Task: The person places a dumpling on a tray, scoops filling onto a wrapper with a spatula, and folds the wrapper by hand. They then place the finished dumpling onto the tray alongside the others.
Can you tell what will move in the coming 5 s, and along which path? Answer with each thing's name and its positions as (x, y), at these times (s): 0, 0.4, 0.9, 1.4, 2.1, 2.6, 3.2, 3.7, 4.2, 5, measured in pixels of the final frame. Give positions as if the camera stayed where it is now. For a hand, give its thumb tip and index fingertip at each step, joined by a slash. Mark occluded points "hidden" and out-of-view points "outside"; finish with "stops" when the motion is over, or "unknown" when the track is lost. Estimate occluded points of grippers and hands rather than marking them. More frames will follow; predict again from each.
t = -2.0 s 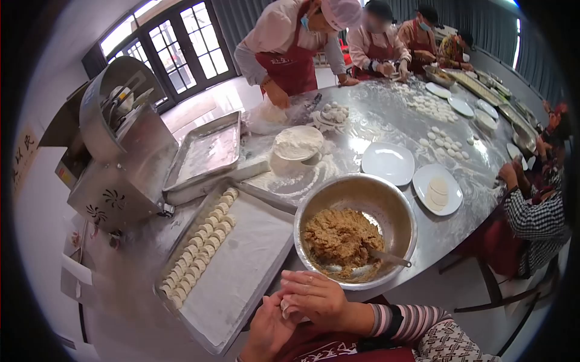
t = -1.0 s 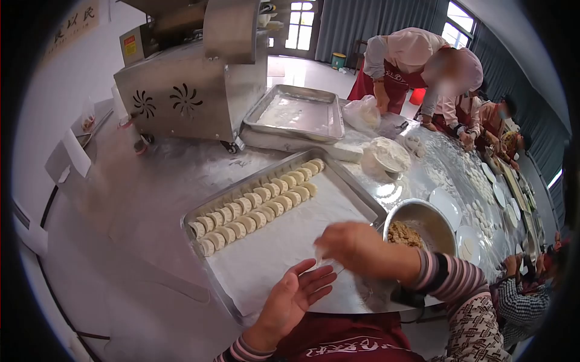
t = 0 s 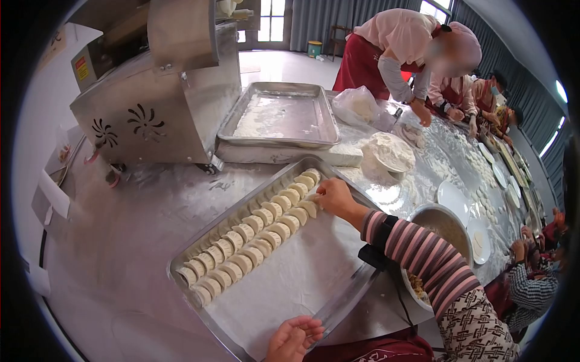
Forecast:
dumpling wrapper / dumpling: (486, 240) (486, 240) (486, 240) (486, 240) (476, 237) (493, 232) (433, 293) (404, 310) stops
metal spatula: (453, 288) (453, 288) (453, 288) (453, 288) (453, 288) (453, 288) (452, 286) (450, 285) (448, 295) (438, 294)
right hand: (317, 198)/(319, 196) (316, 200)/(318, 199) (366, 213)/(364, 200) (525, 249)/(524, 243) (479, 236)/(480, 236) (489, 232)/(489, 232) (477, 288)/(486, 276) (460, 297)/(466, 287) (457, 298)/(459, 293) (451, 296)/(449, 291)

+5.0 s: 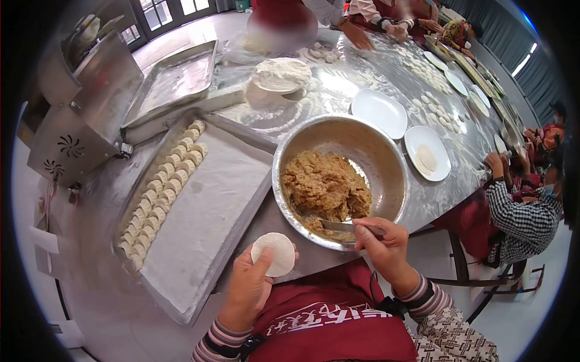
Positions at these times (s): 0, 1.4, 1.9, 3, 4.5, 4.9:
dumpling wrapper / dumpling: (273, 254) (316, 214) (313, 217) (324, 232) (309, 229) (319, 238)
metal spatula: (349, 227) (364, 228) (358, 182) (368, 214) (383, 189) (381, 204)
left hand: (271, 248)/(281, 240) (284, 196)/(315, 187) (283, 200)/(312, 192) (297, 210)/(335, 210) (275, 210)/(317, 209) (284, 215)/(327, 214)
right hand: (358, 231)/(354, 224) (397, 241)/(394, 232) (381, 178)/(375, 176) (398, 193)/(392, 194) (409, 179)/(408, 177) (382, 209)/(391, 192)

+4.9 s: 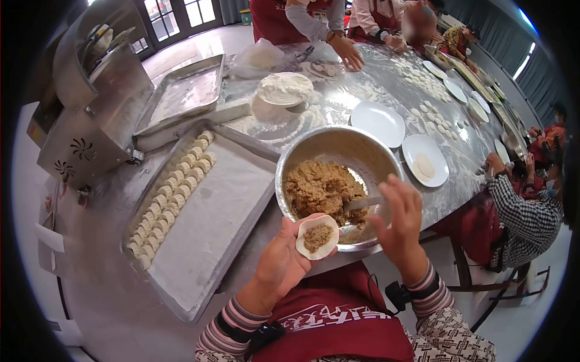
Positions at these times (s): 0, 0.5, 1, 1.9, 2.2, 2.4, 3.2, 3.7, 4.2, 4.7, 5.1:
dumpling wrapper / dumpling: (317, 237) (324, 251) (326, 249) (325, 248) (326, 250) (324, 249) (325, 249) (327, 245) (321, 242) (327, 244) (325, 246)
left hand: (284, 213)/(325, 215) (339, 259)/(336, 233) (333, 257)/(329, 231) (333, 255)/(331, 235) (334, 255)/(336, 237) (335, 254)/(331, 233) (334, 253)/(334, 231) (325, 250)/(329, 230) (322, 248)/(319, 227) (331, 250)/(331, 227) (325, 253)/(324, 223)
right hand: (376, 210)/(383, 194) (340, 247)/(343, 236) (337, 255)/(337, 239) (341, 248)/(343, 239) (339, 249)/(343, 240) (340, 245)/(345, 240) (337, 248)/(345, 242) (336, 248)/(340, 241) (336, 246)/(342, 238) (339, 247)/(346, 243) (334, 247)/(338, 240)

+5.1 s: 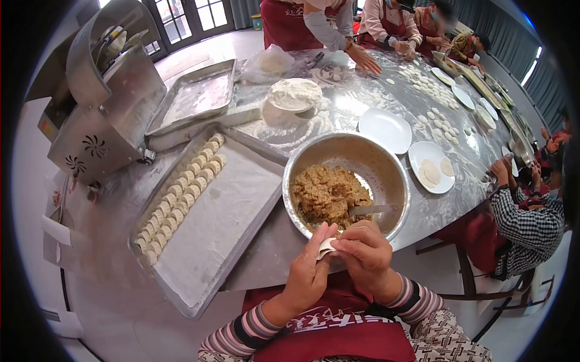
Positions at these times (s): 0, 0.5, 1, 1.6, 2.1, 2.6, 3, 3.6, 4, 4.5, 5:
left hand: (327, 254)/(327, 225) (332, 259)/(331, 225) (329, 257)/(328, 224) (332, 258)/(326, 224) (328, 261)/(329, 230) (335, 262)/(340, 245) (335, 264)/(338, 250) (330, 260)/(330, 237) (332, 256)/(328, 233) (336, 254)/(332, 233) (338, 250)/(335, 229)
right hand: (336, 248)/(340, 241) (338, 254)/(344, 247) (332, 255)/(334, 247) (334, 251)/(338, 243) (329, 251)/(328, 232) (321, 262)/(316, 252) (319, 268)/(312, 259) (318, 266)/(312, 259) (323, 259)/(318, 251) (324, 261)/(322, 248) (326, 255)/(324, 238)

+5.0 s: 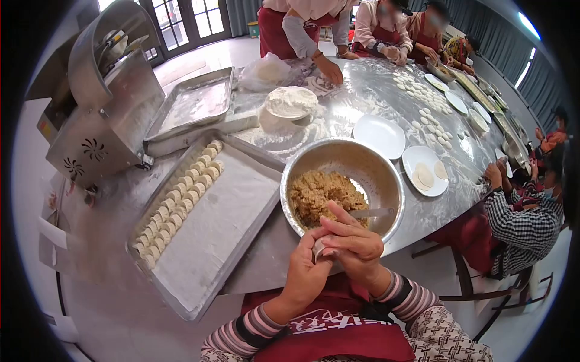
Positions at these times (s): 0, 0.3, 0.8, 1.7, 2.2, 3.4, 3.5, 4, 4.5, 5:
dumpling wrapper / dumpling: (320, 249) (323, 246) (323, 243) (325, 253) (316, 262) hidden hidden (202, 241) (220, 158) (222, 159)
left hand: (335, 251)/(332, 231) (338, 249)/(332, 230) (334, 245)/(328, 226) (303, 233)/(338, 231) (301, 232)/(336, 233) (254, 240)/(295, 238) (241, 245)/(283, 242) (172, 246)/(205, 241) (185, 263)/(202, 256) (186, 262)/(202, 257)
right hand: (324, 256)/(322, 240) (330, 250)/(330, 233) (328, 245)/(330, 228) (331, 247)/(327, 238) (322, 260)/(314, 255) (286, 283)/(283, 279) (275, 284)/(271, 280) (211, 245)/(198, 233) (222, 157)/(227, 155) (225, 156)/(226, 155)

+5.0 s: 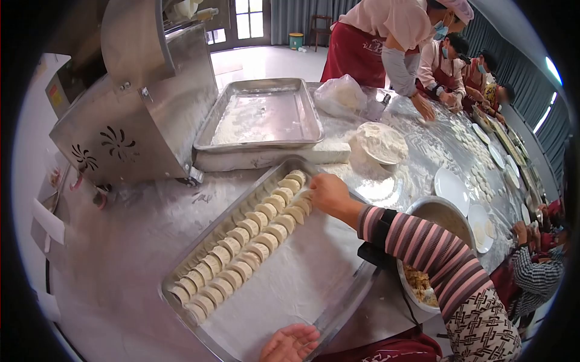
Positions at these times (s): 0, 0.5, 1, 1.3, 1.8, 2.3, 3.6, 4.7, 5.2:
dumpling wrapper / dumpling: (308, 195) (307, 196) (325, 198) hidden hidden hidden hidden hidden hidden
round dumpling wrapper: (490, 229) (490, 229) (490, 229) (490, 229) (490, 229) (487, 223) (478, 235) (445, 289) (450, 290)
left hand: (286, 338)/(301, 326) (292, 339)/(302, 326) (292, 340)/(301, 329) (312, 361)/(321, 344) (379, 350)/(381, 332) (395, 334)/(394, 322) (419, 335)/(417, 323) (447, 290)/(443, 281) (449, 293)/(447, 286)
right hand: (314, 193)/(314, 191) (310, 195)/(310, 192) (338, 202)/(336, 190) (488, 232)/(486, 216) (500, 237)/(500, 234) (485, 222)/(489, 212) (479, 240)/(482, 237) (465, 287)/(467, 277) (453, 287)/(452, 284)

